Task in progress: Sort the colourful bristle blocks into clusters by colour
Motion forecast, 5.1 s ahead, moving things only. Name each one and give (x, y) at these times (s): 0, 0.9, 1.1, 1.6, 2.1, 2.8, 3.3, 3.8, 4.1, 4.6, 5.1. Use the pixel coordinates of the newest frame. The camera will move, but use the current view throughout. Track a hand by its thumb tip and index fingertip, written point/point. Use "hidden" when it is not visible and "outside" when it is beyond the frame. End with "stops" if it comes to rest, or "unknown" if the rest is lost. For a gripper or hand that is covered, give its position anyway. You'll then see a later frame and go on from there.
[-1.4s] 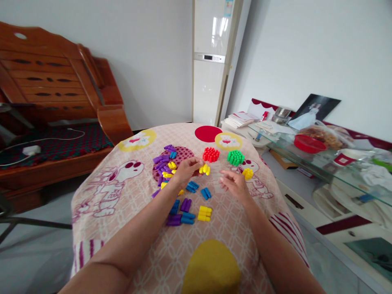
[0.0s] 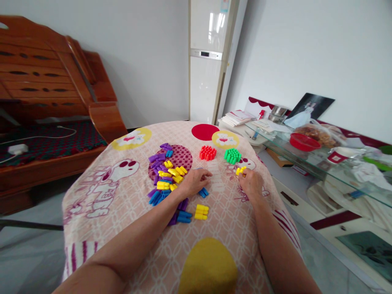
yellow bristle block: (168, 164) (168, 164) (168, 164) (169, 168) (212, 191) (251, 163) (252, 176) stops
yellow bristle block: (182, 171) (182, 171) (182, 171) (182, 171) (182, 171) (182, 171) (182, 171) (182, 171) (182, 171) (182, 171) (189, 167)
left hand: (208, 181)/(212, 177) (162, 166)/(166, 163) (163, 172)/(162, 168) (169, 166)/(169, 164) (210, 186)/(212, 183) (208, 182)/(213, 178) (207, 182)/(211, 178) (203, 177)/(207, 174) (183, 161)/(185, 159) (177, 173)/(178, 170) (189, 171)/(190, 166)
right hand: (241, 173)/(243, 175) (237, 171)/(239, 178) (236, 171)/(238, 178) (237, 170)/(238, 177) (213, 185)/(211, 187) (253, 164)/(254, 167) (256, 168)/(254, 174) (253, 170)/(250, 175) stops

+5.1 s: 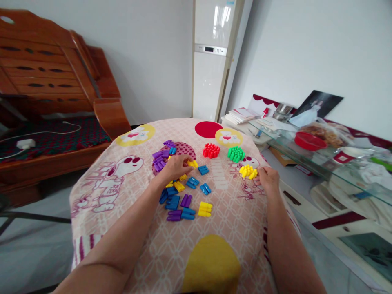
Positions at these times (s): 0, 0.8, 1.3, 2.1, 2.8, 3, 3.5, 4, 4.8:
yellow bristle block: (193, 164) (243, 177) (248, 177) (246, 177) hidden hidden hidden hidden hidden
yellow bristle block: (170, 185) (170, 185) (170, 185) (167, 184) (201, 168) (225, 170) (237, 168) (237, 168) (241, 169)
left hand: (192, 168)/(193, 163) (240, 172)/(240, 176) (246, 173)/(246, 174) (168, 182)/(168, 178) (198, 166)/(198, 167) (221, 167)/(223, 168) (232, 167)/(235, 163) (237, 173)/(237, 167) (236, 171)/(239, 162)

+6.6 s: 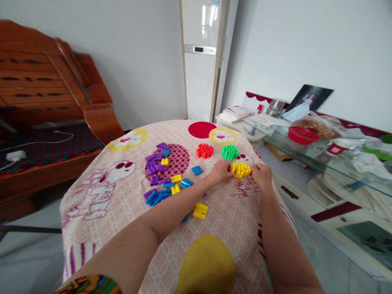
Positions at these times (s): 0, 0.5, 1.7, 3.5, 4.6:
yellow bristle block: (165, 162) (165, 162) (219, 165) hidden hidden
yellow bristle block: (176, 178) (176, 178) (176, 178) (219, 163) hidden
left hand: (233, 175)/(230, 173) (229, 176)/(229, 172) (218, 168)/(221, 163) (218, 164)/(221, 164) (202, 216)/(203, 212)

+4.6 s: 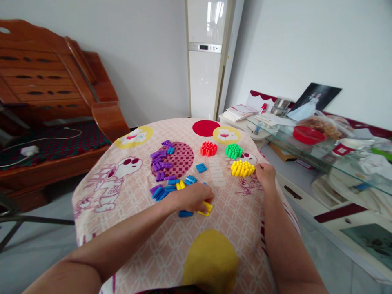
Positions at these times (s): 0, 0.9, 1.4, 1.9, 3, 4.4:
yellow bristle block: (206, 208) (245, 156) (245, 160) (245, 160) hidden hidden
left hand: (206, 212)/(207, 207) (241, 154)/(245, 154) (237, 155)/(246, 154) (218, 160)/(222, 160) (243, 211)/(247, 207) (214, 183)/(216, 181)

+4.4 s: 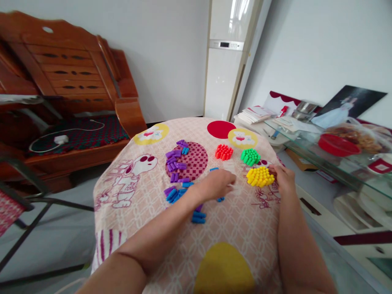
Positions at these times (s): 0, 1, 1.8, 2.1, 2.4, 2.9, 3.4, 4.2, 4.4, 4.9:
yellow bristle block: hidden (209, 171) (260, 167) hidden hidden hidden hidden hidden hidden hidden
blue bristle block: (214, 170) (214, 170) (214, 170) (214, 170) (214, 170) (214, 170) (196, 171) (192, 173) stops
blue bristle block: (205, 184) (205, 184) (205, 184) (205, 184) (205, 184) (205, 184) (196, 181) (195, 182) (211, 166) (227, 166)
blue bristle block: (219, 195) (219, 195) (219, 195) (219, 195) (219, 195) (219, 195) (198, 191) stops
left hand: (229, 190)/(231, 189) (206, 170)/(207, 169) (255, 163)/(257, 164) (251, 160)/(256, 161) (210, 147)/(213, 145) (165, 151)/(168, 149) (171, 152)/(174, 150) (173, 151)/(177, 150) (173, 151)/(176, 149) (187, 154)/(190, 153)
right hand: (272, 166)/(269, 166) (272, 165)/(267, 166) (272, 165)/(266, 166) (272, 165)/(266, 166) (272, 166)/(267, 167) (250, 175)/(249, 172) (194, 170)/(194, 164) (193, 174)/(193, 172) (212, 167)/(213, 167) (226, 167)/(229, 169)

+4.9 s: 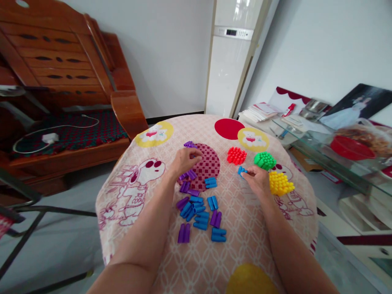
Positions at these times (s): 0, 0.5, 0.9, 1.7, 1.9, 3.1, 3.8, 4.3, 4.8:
blue bristle block: (211, 183) (214, 180) (223, 177) (240, 174) stops
blue bristle block: (213, 203) (213, 203) (213, 203) (213, 203) (213, 203) (213, 203) (230, 173) (233, 176) (237, 174)
left hand: (200, 159)/(202, 156) (214, 184)/(216, 178) (225, 176)/(224, 172) (220, 177)/(223, 174) (220, 177)/(223, 174) (213, 184)/(216, 181) (226, 177)/(227, 174) (230, 181)/(228, 177) (232, 178)/(229, 179)
right hand: (242, 173)/(244, 174) (239, 173)/(245, 175) (225, 181)/(221, 172) (247, 173)/(248, 176) (246, 180)/(249, 181) (246, 168)/(246, 177) (249, 165)/(245, 175) (248, 166)/(247, 180) (248, 165)/(245, 179)

